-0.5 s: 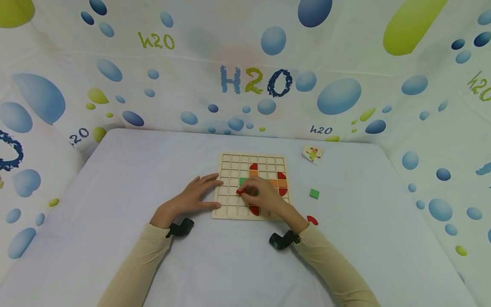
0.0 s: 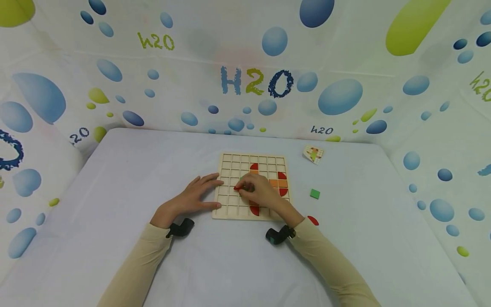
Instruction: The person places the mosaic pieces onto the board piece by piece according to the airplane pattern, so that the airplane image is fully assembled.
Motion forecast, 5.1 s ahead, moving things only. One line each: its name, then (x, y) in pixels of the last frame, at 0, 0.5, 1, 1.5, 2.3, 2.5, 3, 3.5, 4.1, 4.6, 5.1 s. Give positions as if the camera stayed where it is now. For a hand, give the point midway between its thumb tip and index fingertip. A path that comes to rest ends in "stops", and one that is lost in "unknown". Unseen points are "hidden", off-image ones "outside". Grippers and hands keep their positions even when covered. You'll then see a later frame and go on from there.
right hand: (232, 190) (228, 186) (228, 184) (229, 187) (239, 190) (242, 191) (250, 191) (263, 191) (282, 189) (294, 189) (306, 189)

